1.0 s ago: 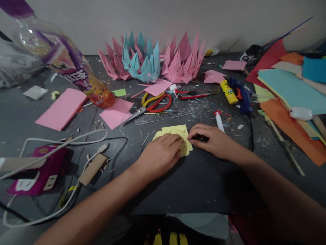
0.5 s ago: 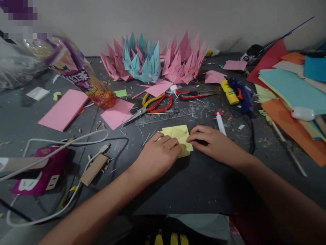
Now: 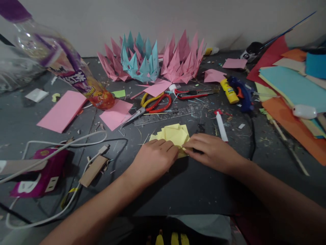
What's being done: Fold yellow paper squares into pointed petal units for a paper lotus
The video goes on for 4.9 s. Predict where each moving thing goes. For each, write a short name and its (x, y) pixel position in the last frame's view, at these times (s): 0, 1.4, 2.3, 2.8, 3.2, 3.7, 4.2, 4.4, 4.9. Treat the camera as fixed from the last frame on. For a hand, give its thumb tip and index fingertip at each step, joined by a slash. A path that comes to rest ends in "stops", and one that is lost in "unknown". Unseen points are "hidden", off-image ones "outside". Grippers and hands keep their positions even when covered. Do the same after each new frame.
folded yellow paper petal: (177, 138) (186, 154) stops
left hand: (176, 152)/(172, 155) (180, 150)/(182, 149) (177, 151)/(178, 150) (179, 143)/(179, 145) (178, 148)/(180, 150) (177, 144)/(180, 145) (176, 146)/(177, 146) (176, 146)/(178, 146) (176, 140)/(177, 139)
right hand: (187, 150)/(182, 151) (187, 144)/(187, 147) (193, 142)/(189, 141) (196, 144)/(189, 147) (190, 139)/(185, 143) (194, 145)/(186, 147) (195, 148)/(185, 148) stops

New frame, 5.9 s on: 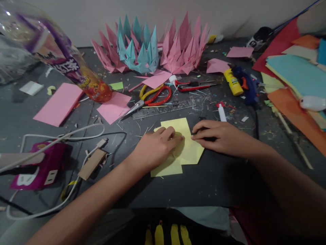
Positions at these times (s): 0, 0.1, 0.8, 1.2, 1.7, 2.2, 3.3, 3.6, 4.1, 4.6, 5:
folded yellow paper petal: (188, 148) (188, 147) (186, 147) (185, 147) (184, 147) (184, 146) (182, 143) (181, 135) (182, 137) stops
left hand: (174, 143)/(178, 139) (173, 144)/(179, 139) (174, 143)/(175, 144) (174, 143)/(173, 143) (168, 134)/(169, 134) (167, 134)/(167, 135) (171, 139)/(168, 139) (169, 135)/(168, 135) (170, 133)/(168, 134) (174, 134)/(174, 136) (172, 136)/(173, 131)
right hand: (197, 140)/(189, 142) (195, 140)/(185, 140) (197, 138)/(195, 144) (190, 139)/(193, 141) (258, 212)/(247, 205) outside/(186, 242) (189, 137)/(188, 137) (187, 128)/(185, 130) (187, 129)/(185, 131) (185, 131)/(179, 132) (187, 133)/(181, 135)

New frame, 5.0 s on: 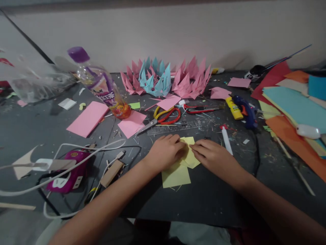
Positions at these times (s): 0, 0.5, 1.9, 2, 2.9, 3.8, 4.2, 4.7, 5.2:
folded yellow paper petal: (190, 156) (192, 155) (193, 156) (194, 156) (191, 149) (191, 149) (190, 147) stops
left hand: (182, 152)/(183, 148) (184, 146)/(185, 146) (188, 155)/(189, 152) (188, 154)/(191, 152) (189, 155)/(188, 153) (189, 152)/(186, 150) (189, 158)/(188, 157) (188, 161)/(191, 158) (188, 162)/(190, 158)
right hand: (196, 151)/(189, 152) (195, 146)/(192, 149) (199, 155)/(196, 150) (201, 154)/(199, 153) (196, 162)/(190, 163) (195, 155)/(197, 157) (196, 154)/(198, 155) (203, 148)/(196, 150) (197, 148)/(194, 151)

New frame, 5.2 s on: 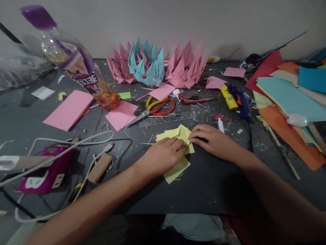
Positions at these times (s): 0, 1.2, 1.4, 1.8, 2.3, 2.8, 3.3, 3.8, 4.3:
folded yellow paper petal: (183, 137) (184, 136) (185, 138) (183, 139) (184, 140) (184, 142) stops
left hand: (181, 153)/(184, 149) (183, 154)/(186, 149) (177, 152)/(184, 146) (172, 135)/(175, 135) (175, 137)/(176, 134) (177, 142)/(180, 138) (178, 141)/(182, 139) (178, 148)/(180, 146) (183, 139)/(183, 142)
right hand: (192, 139)/(188, 142) (191, 152)/(186, 144) (192, 151)/(187, 142) (191, 134)/(187, 135) (191, 135)/(191, 137) (192, 139)/(189, 136) (194, 139)/(187, 140) (195, 151)/(184, 145) (194, 140)/(189, 143)

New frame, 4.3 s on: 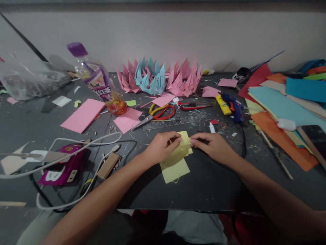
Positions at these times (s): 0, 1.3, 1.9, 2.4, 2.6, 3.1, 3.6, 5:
left hand: (181, 140)/(182, 143) (186, 143)/(185, 148) (177, 141)/(179, 142) (177, 142)/(180, 142) (176, 142)/(179, 143) (176, 142)/(181, 142) (177, 144)/(179, 145) (174, 149)/(180, 150)
right hand: (191, 140)/(188, 143) (187, 144)/(186, 147) (186, 141)/(181, 137) (186, 141)/(183, 138) (185, 140)/(185, 141) stops

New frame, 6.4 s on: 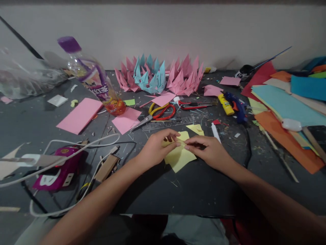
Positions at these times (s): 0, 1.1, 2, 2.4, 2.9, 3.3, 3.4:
yellow paper square: (179, 152) (179, 141) (185, 138) stops
left hand: (179, 144)/(180, 138) (173, 135)/(174, 133) (183, 142)/(182, 137) (183, 142)/(182, 139) stops
right hand: (186, 146)/(183, 145) (195, 138)/(188, 129) (191, 139)/(197, 130) (190, 138)/(192, 138) stops

